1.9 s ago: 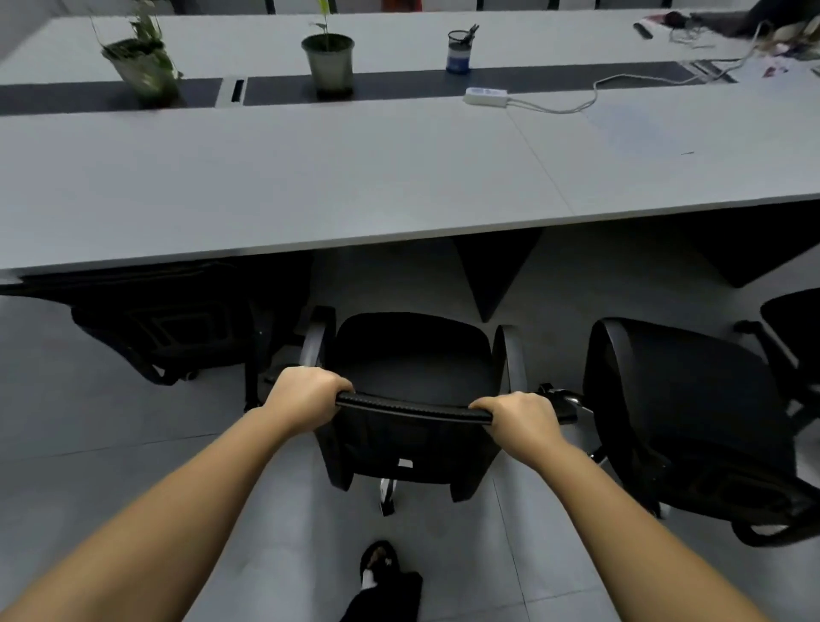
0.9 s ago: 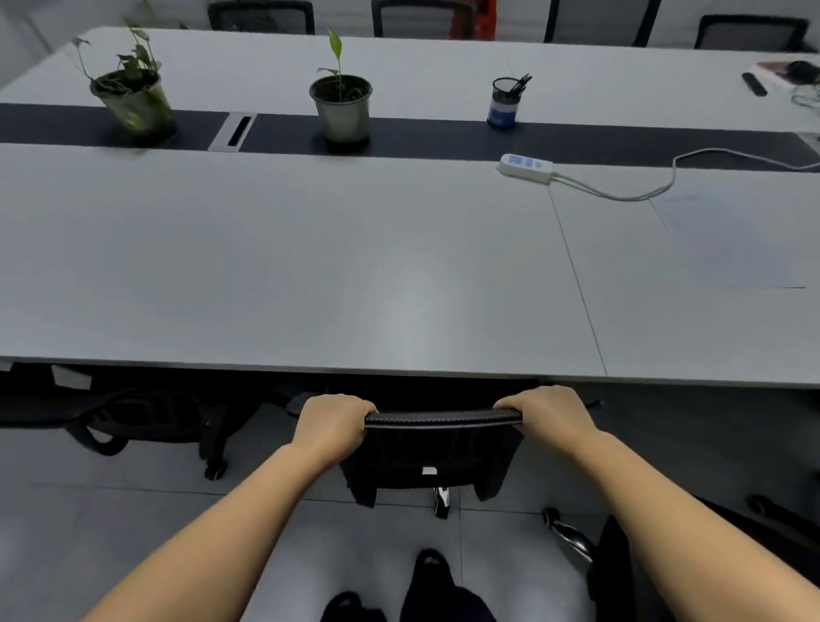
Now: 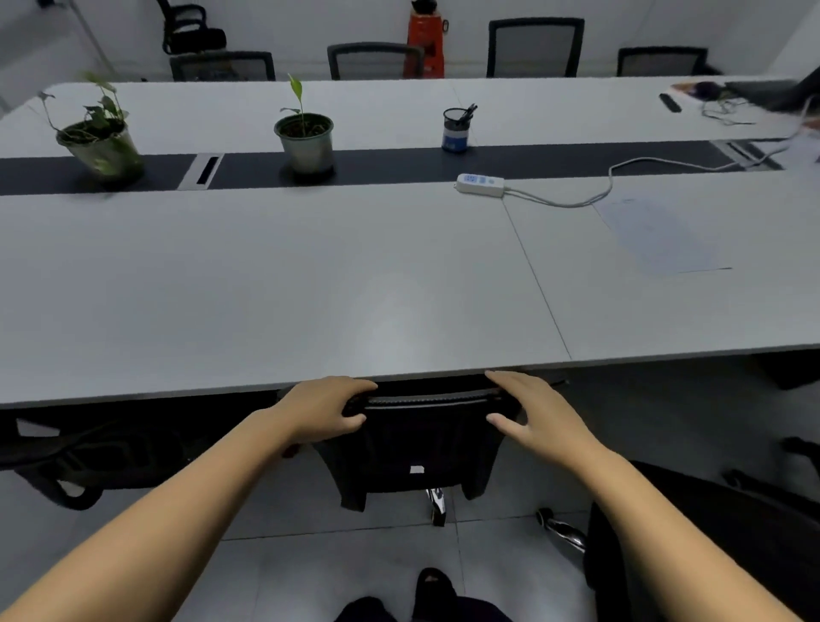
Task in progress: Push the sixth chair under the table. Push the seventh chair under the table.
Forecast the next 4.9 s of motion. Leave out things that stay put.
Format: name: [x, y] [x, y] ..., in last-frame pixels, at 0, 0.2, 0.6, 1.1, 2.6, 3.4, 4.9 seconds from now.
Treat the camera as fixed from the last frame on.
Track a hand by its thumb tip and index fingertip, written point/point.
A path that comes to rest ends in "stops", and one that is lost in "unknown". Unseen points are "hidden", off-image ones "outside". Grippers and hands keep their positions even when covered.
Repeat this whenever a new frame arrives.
black mesh-back office chair: [711, 551] [711, 551] [711, 551] [711, 551] outside [688, 538] [693, 410]
left hand: [364, 414]/[376, 381] [371, 428]/[390, 393] [411, 576]/[446, 532] outside outside outside [789, 422]/[795, 404]
right hand: [487, 414]/[486, 368] [507, 465]/[522, 414] outside outside outside outside outside

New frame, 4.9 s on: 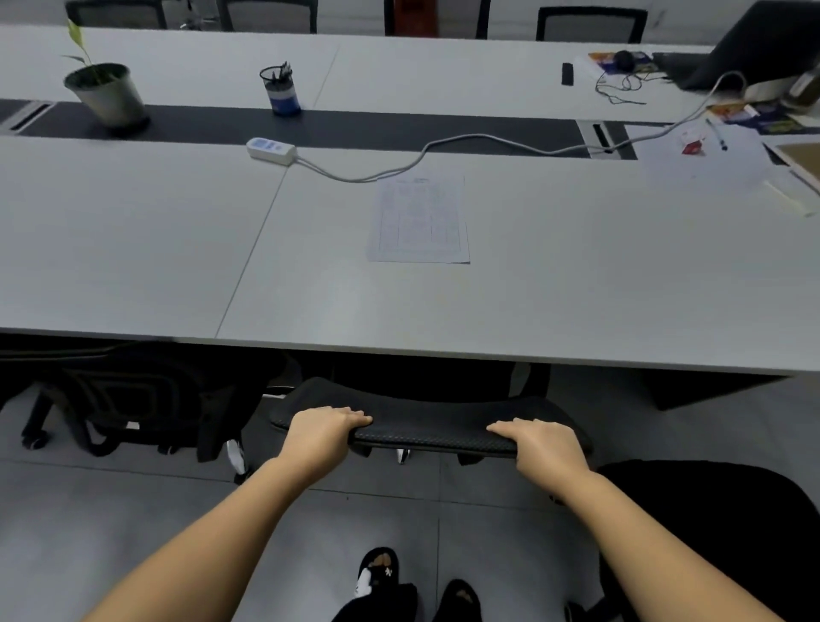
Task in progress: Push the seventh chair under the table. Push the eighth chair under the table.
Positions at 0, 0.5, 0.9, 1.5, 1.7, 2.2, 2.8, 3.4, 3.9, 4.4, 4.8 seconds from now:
black mesh-back office chair: [429, 410] [401, 398] [399, 397] [524, 467] stops
black mesh-back office chair: [724, 532] [724, 532] [724, 532] [724, 532] [724, 532] [724, 532] [724, 532] [724, 532] [724, 532] [724, 532] [712, 592]
left hand: [343, 429]/[374, 412] [301, 419]/[339, 400] [321, 394]/[352, 377] [338, 484]/[337, 427] [354, 609]/[344, 535] outside outside unknown
right hand: [522, 440]/[482, 416] [489, 406]/[452, 384] [489, 412]/[454, 390] [514, 483]/[519, 422] [529, 570]/[532, 504] outside unknown

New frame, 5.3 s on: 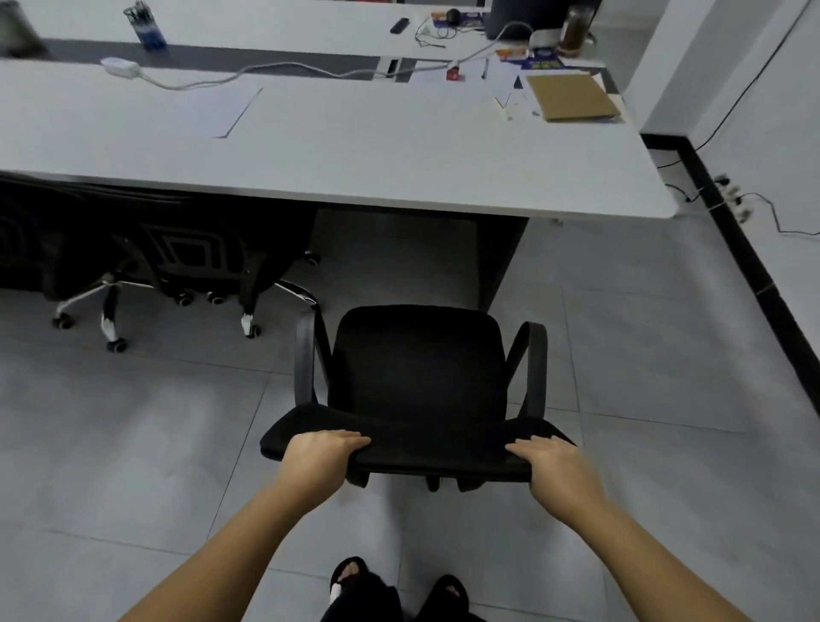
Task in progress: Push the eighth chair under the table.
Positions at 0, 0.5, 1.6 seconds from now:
black mesh-back office chair: [418, 398] [412, 345] [394, 303]
left hand: [350, 445]/[378, 418] [330, 331]/[360, 321] [329, 245]/[349, 238]
right hand: [542, 476]/[508, 450] [494, 357]/[468, 336] [465, 259]/[441, 250]

